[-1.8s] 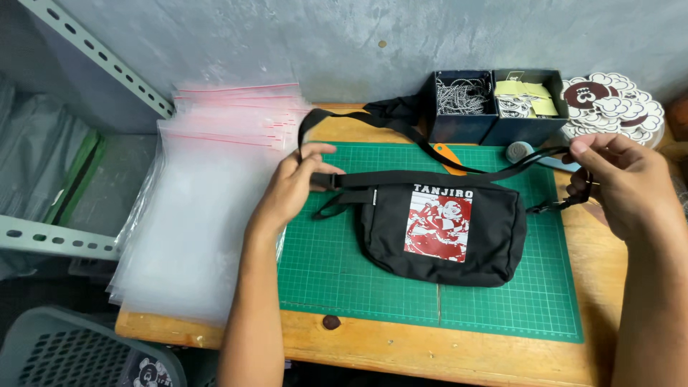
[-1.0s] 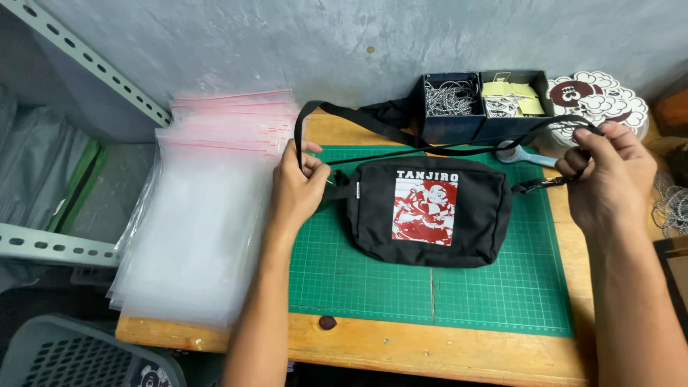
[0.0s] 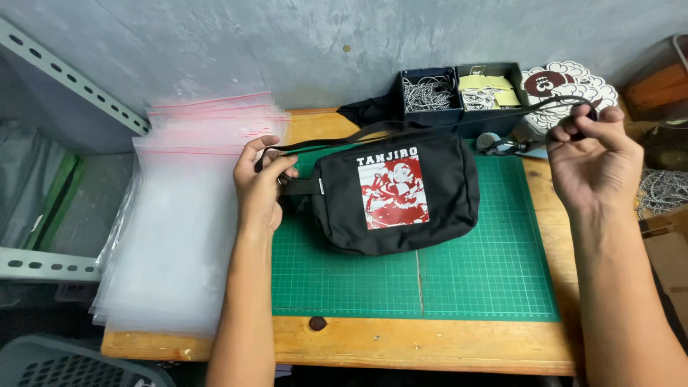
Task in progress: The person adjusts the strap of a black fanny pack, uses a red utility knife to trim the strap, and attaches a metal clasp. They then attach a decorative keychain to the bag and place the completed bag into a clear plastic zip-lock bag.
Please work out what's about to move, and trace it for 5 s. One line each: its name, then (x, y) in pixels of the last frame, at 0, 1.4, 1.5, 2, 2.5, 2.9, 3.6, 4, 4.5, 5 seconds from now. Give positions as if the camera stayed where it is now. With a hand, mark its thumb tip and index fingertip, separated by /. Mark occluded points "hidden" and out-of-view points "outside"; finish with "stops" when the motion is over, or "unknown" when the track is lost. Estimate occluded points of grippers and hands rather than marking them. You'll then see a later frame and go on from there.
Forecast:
black Tanjiro fanny pack with strap: (394, 193) (412, 212) (416, 210) (403, 203) (393, 199) (391, 201) (398, 205) (395, 211) (415, 234) (414, 226)
left hand: (294, 158)/(277, 142) (325, 187)/(314, 181) (317, 188)/(308, 178) (284, 183)/(289, 178) (245, 144)/(256, 155) (269, 148)/(280, 141) (281, 159)/(283, 137) (290, 154)/(303, 135) (333, 177)/(349, 160) (341, 185)/(327, 157)
right hand: (577, 126)/(612, 119) (629, 106)/(659, 84) (640, 99)/(663, 84) (639, 95)/(645, 86) (608, 101)/(606, 86) (585, 112)/(581, 97) (553, 134)/(543, 122) (524, 147)/(519, 146) (352, 189)/(317, 120) (335, 170)/(332, 165)

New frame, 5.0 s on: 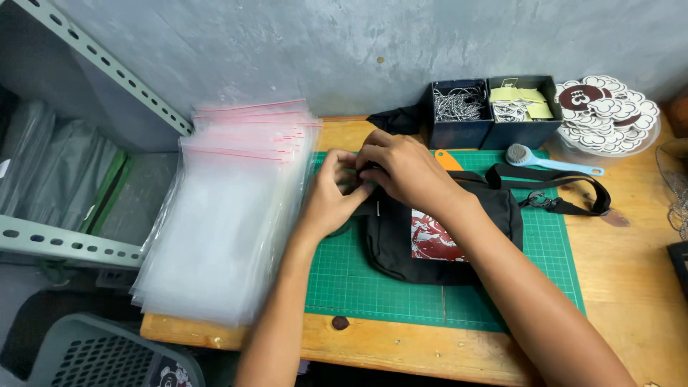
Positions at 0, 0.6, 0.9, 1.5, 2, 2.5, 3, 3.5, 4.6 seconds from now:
black Tanjiro fanny pack with strap: (442, 232) (446, 233) (437, 235) (436, 233) (428, 233) (402, 229) (400, 219) stops
left hand: (371, 189)/(359, 161) (366, 172)/(373, 173) (356, 172)/(368, 173) (351, 174)/(355, 168) (347, 175)/(333, 176) (312, 161)/(301, 177) (283, 162)/(272, 173) (253, 137)/(275, 164) (279, 147)/(287, 149)
right hand: (367, 174)/(364, 169) (365, 159)/(369, 156) (363, 156)/(363, 152) (415, 170)/(406, 116) (540, 191)/(535, 165) (583, 155)/(571, 132) (588, 154)/(581, 185) (592, 140)/(609, 163) (591, 178)/(573, 132)

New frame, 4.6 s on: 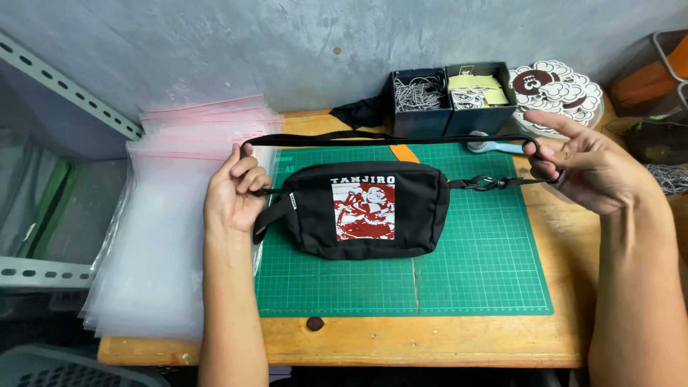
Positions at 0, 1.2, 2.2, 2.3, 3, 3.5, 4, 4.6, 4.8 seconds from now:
black Tanjiro fanny pack with strap: (365, 211) (374, 210) (383, 223) (383, 227) (370, 229) (376, 234) stops
left hand: (237, 145)/(246, 147) (240, 146)/(239, 162) (277, 155)/(282, 174) (269, 148)/(283, 171) (251, 133)/(291, 151) (297, 141)/(311, 154) (344, 176)/(332, 150) (348, 182)/(341, 153) (342, 172)/(336, 138)
right hand: (545, 159)/(527, 115) (540, 147)/(530, 131) (508, 167)/(496, 154) (499, 171)/(481, 155) (455, 201)/(446, 180) (292, 156)/(296, 141) (353, 127)/(343, 104) (383, 144)/(369, 134) (386, 147)/(374, 138)

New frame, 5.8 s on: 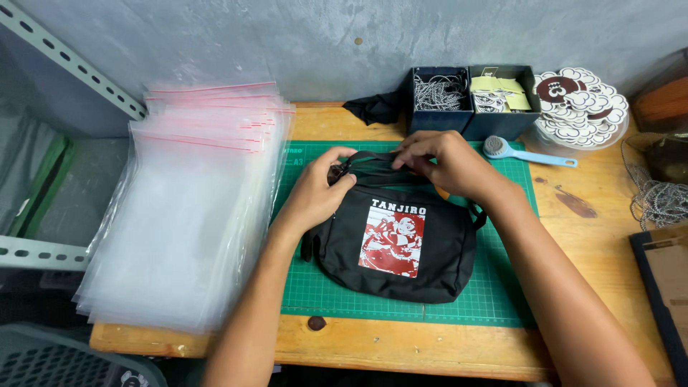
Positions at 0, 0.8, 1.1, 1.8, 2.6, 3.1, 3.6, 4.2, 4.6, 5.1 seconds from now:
black Tanjiro fanny pack with strap: (393, 242) (392, 239) (394, 241) (397, 245) (385, 258) (385, 260) (384, 269) (374, 257) (378, 259) (391, 252)
left hand: (353, 176)/(354, 153) (344, 171)/(343, 149) (346, 171)/(342, 141) (361, 187)/(360, 172) (359, 194)/(351, 183) (375, 192)/(377, 169) (369, 202)/(353, 186) (360, 182)/(357, 164) (391, 218)/(397, 208) (395, 205)/(395, 201)
right hand: (407, 160)/(397, 164) (414, 195)/(402, 174) (418, 184)/(410, 174) (422, 185)/(427, 176) (422, 189)/(418, 161) (421, 189)/(420, 184) (434, 167)/(430, 164) (436, 187)/(433, 177) (444, 185)/(442, 175) (445, 192)/(444, 189)

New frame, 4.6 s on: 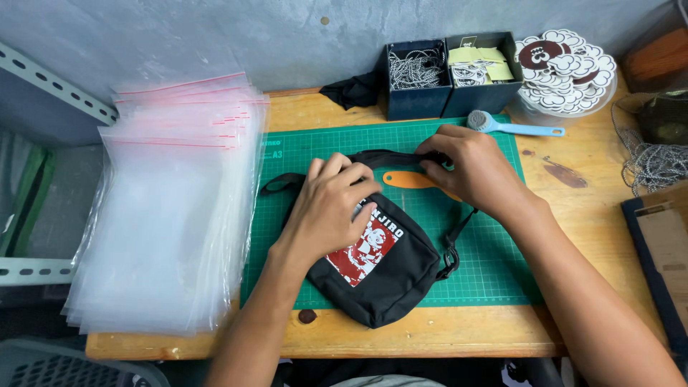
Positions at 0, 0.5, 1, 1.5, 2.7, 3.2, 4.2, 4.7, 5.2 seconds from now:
black Tanjiro fanny pack with strap: (361, 248) (371, 241) (376, 249) (379, 245) (370, 233) (368, 229) (374, 212) (366, 219) (371, 223)
left hand: (371, 206)/(376, 195) (370, 192)/(372, 188) (378, 192)/(380, 190) (374, 187)/(372, 186) (361, 177)/(359, 178) (360, 173)/(355, 178) (351, 160)/(339, 182) (395, 185)/(397, 164) (396, 196)/(419, 171)
right hand: (425, 166)/(422, 156) (423, 175)/(421, 172) (397, 212)/(387, 227) (439, 193)/(422, 184) (427, 223)/(400, 189) (411, 199)/(389, 174) (431, 211)/(452, 224) (428, 213)/(452, 235) (453, 186)/(448, 169)

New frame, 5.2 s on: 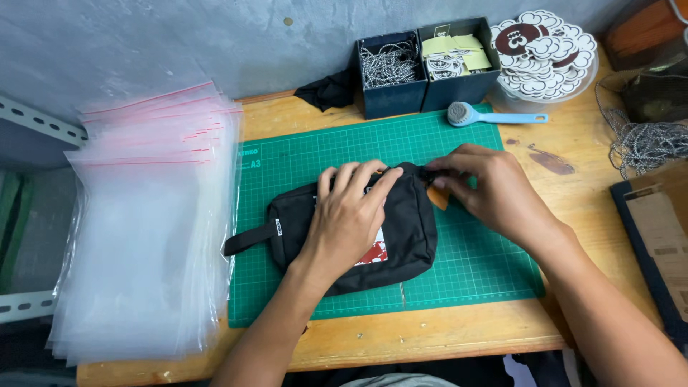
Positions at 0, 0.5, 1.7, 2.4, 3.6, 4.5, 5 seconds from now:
thin black-and-white tag string: hidden hidden hidden hidden hidden (491, 167) (415, 185)
left hand: (378, 199)/(398, 172) (378, 200)/(396, 179) (383, 204)/(401, 169) (405, 200)/(397, 187) (398, 207)/(396, 179) (408, 275)/(408, 205) (415, 276)/(411, 207)
right hand: (436, 184)/(430, 167) (438, 190)/(432, 165) (420, 174)/(415, 167) (431, 171)/(420, 164) (387, 68)/(401, 66) (469, 86)/(485, 76) (433, 203)/(430, 200)

